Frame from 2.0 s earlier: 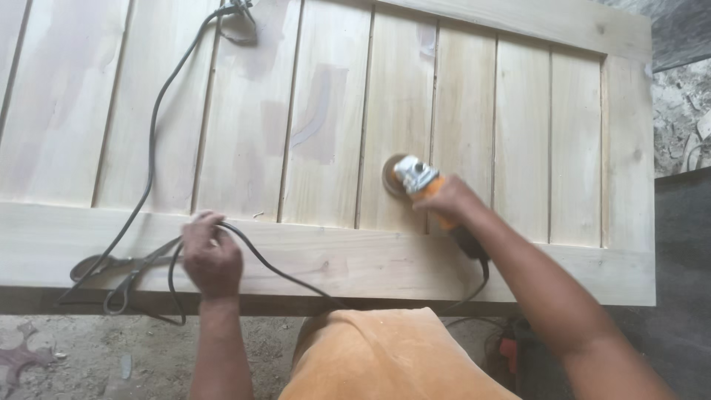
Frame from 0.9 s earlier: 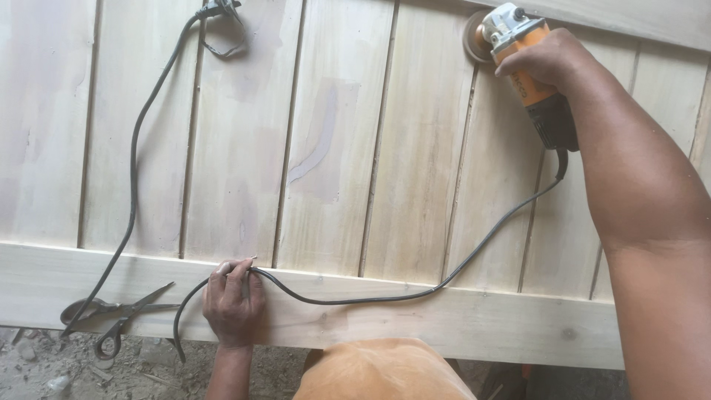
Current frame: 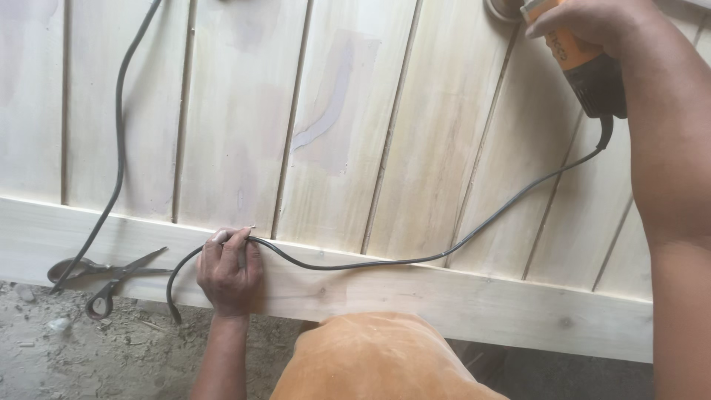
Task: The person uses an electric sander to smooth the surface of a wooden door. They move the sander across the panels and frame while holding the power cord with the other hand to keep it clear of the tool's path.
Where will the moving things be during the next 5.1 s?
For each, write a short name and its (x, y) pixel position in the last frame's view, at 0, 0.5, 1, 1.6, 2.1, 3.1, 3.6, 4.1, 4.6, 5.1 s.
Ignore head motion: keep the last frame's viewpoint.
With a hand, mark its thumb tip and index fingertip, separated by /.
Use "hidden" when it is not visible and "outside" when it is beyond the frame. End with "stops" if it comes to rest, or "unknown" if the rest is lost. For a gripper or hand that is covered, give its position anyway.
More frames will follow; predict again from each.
orange electric sander: (569, 42) (572, 39) (582, 36) (549, 19) (578, 29) (575, 42) (545, 69) (574, 37) (538, 27) (534, 19)
right hand: (532, 33)/(565, 14) (535, 39)/(564, 18) (548, 38)/(576, 15) (516, 28)/(538, 2) (549, 39)/(569, 18) (545, 43)/(567, 23) (514, 75)/(530, 59) (542, 36)/(565, 18) (502, 28)/(533, 3) (498, 25)/(514, 5)

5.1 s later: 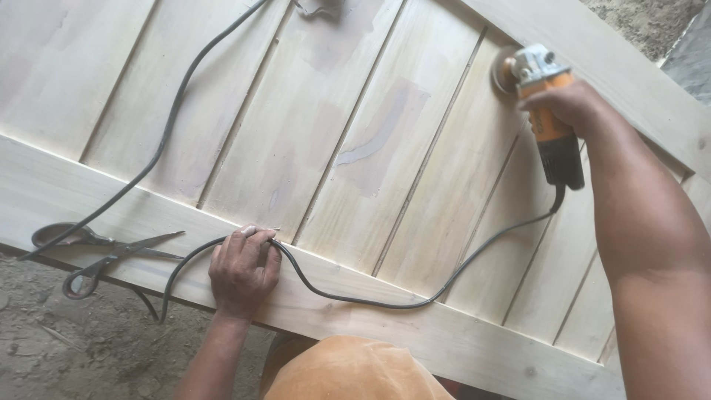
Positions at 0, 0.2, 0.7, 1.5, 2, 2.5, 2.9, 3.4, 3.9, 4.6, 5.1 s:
orange electric sander: (547, 111) (563, 136) (505, 214) (559, 136) (506, 191) (410, 256) (355, 285) (331, 281) (382, 303) (328, 261) (353, 271)
black power cord: (273, 242) (275, 243) (249, 246) (292, 223) (223, 238) (110, 206) (82, 171) (76, 171) (86, 195) outside outside
black-handled scissors: (117, 250) (117, 250) (117, 250) (117, 250) (117, 250) (117, 250) (117, 250) (117, 250) (117, 250) (117, 250) (75, 220)
left hand: (275, 242)/(270, 230) (277, 243)/(269, 234) (258, 258)/(246, 246) (349, 285)/(356, 255) (268, 311)/(266, 307) (147, 279)/(142, 275) (113, 239)/(111, 234) (106, 235)/(104, 220) (120, 238)/(130, 230) (2, 261)/(5, 227) outside
right hand: (521, 108)/(531, 97) (537, 126)/(551, 119) (484, 214)/(493, 205) (538, 126)/(553, 120) (488, 177)/(501, 175) (387, 249)/(408, 247) (329, 287)/(356, 277) (304, 287)/(331, 270) (357, 303)/(382, 295) (302, 264)/(330, 252) (329, 274)/(350, 262)

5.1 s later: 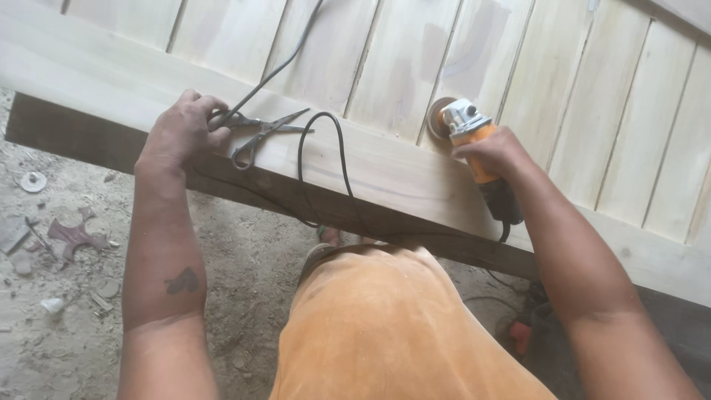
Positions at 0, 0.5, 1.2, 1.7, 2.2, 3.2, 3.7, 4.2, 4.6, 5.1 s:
orange electric sander: (478, 151) (485, 132) (509, 60) (510, 121) (496, 90) outside (537, 48) (507, 126) (516, 85) (541, 23)
black power cord: (301, 156) (301, 156) (301, 156) (301, 156) (301, 156) (291, 17) (279, 25) (281, 37) (280, 30) (284, 18)
black-handled scissors: (262, 129) (231, 117) (110, 157) (129, 172) (140, 164) stops
left hand: (229, 136)/(225, 115) (192, 122)/(195, 107) (134, 211)/(127, 208) (132, 184)/(125, 174) (120, 168)/(108, 166) (256, 77)/(247, 68) (253, 84)/(244, 73) (255, 86)/(251, 77) stops
right hand: (459, 155)/(471, 148) (463, 130)/(478, 125) (488, 58)/(500, 53) (487, 120)/(499, 117) (475, 89)/(489, 88) outside (516, 51)/(529, 46) (488, 130)/(498, 124) (499, 88)/(512, 83) (519, 17)/(533, 16)

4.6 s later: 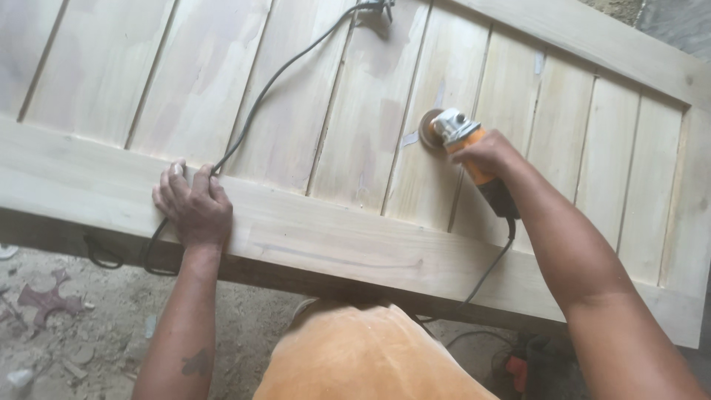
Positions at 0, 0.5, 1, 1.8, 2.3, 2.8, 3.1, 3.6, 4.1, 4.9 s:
orange electric sander: (471, 156) (489, 97) (504, 89) (453, 192) (483, 59) (512, 78) (492, 150) (468, 240) (466, 244) (474, 216)
right hand: (456, 160)/(468, 152) (468, 93)/(482, 90) (475, 71)/(486, 66) (437, 200)/(450, 190) (451, 58)/(462, 51) (479, 52)/(489, 47) (475, 154)/(486, 145) (449, 248)/(462, 235) (447, 252)/(462, 240) (453, 218)/(471, 213)

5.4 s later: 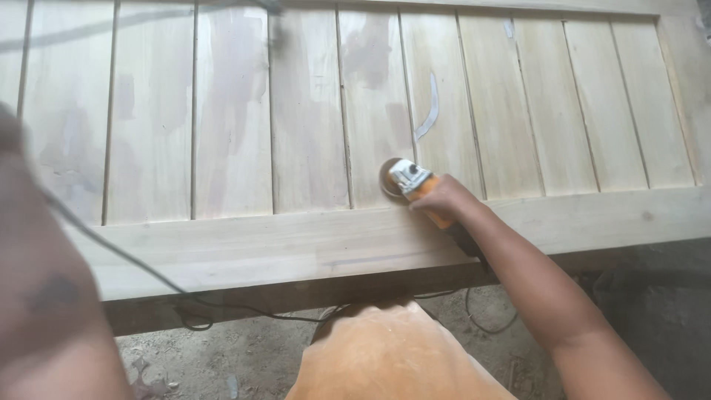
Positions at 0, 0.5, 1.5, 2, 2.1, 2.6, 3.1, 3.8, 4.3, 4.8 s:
orange electric sander: (429, 200) (400, 137) (404, 176) (429, 149) (427, 137) (435, 142) (441, 144) (431, 97) (432, 153) (432, 103)
black power cord: (78, 222) (19, 282) (285, 299) (285, 280) (258, 278) (243, 256) (250, 246) stops
left hand: (47, 109)/(53, 118) (310, 229)/(300, 211) (291, 304)/(284, 310) (301, 279)/(309, 280) (308, 280)/(317, 283) (298, 250)/(293, 262) (298, 234)/(297, 251) stops
right hand: (414, 210)/(432, 196) (380, 144)/(398, 128) (399, 191)/(410, 179) (422, 166)/(426, 150) (420, 153)/(428, 139) (425, 157)/(427, 143) (430, 161)/(433, 147) (419, 113)/(427, 98) (428, 172)/(424, 158) (420, 118)/(429, 105)

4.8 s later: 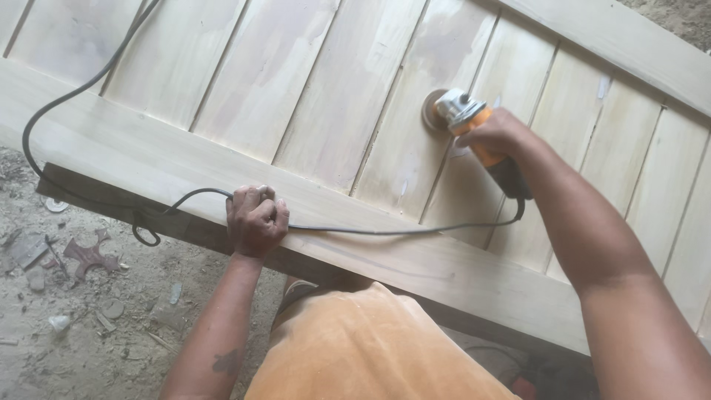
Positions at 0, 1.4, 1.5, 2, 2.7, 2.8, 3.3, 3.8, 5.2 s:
orange electric sander: (479, 136) (440, 219) (447, 213) (444, 230) (396, 200) (402, 181) (446, 95) (476, 35) (475, 97)
black power cord: (227, 194) (202, 182) (205, 184) (204, 183) (203, 185) (205, 182) (208, 184) (207, 180) (204, 189)
left hand: (280, 201)/(274, 214) (256, 186)/(255, 200) (256, 186)/(256, 200) (256, 187)/(257, 202) (255, 188)/(255, 203) (257, 184)/(255, 200) (266, 189)/(255, 201) (265, 186)/(256, 194) (265, 187)/(257, 193)
right hand: (460, 145)/(475, 136) (422, 228)/(435, 217) (426, 220)/(443, 212) (422, 237)/(436, 229) (379, 210)/(398, 200) (384, 200)/(404, 189) (426, 102)/(442, 93) (456, 40)/(476, 31) (458, 107)/(471, 102)

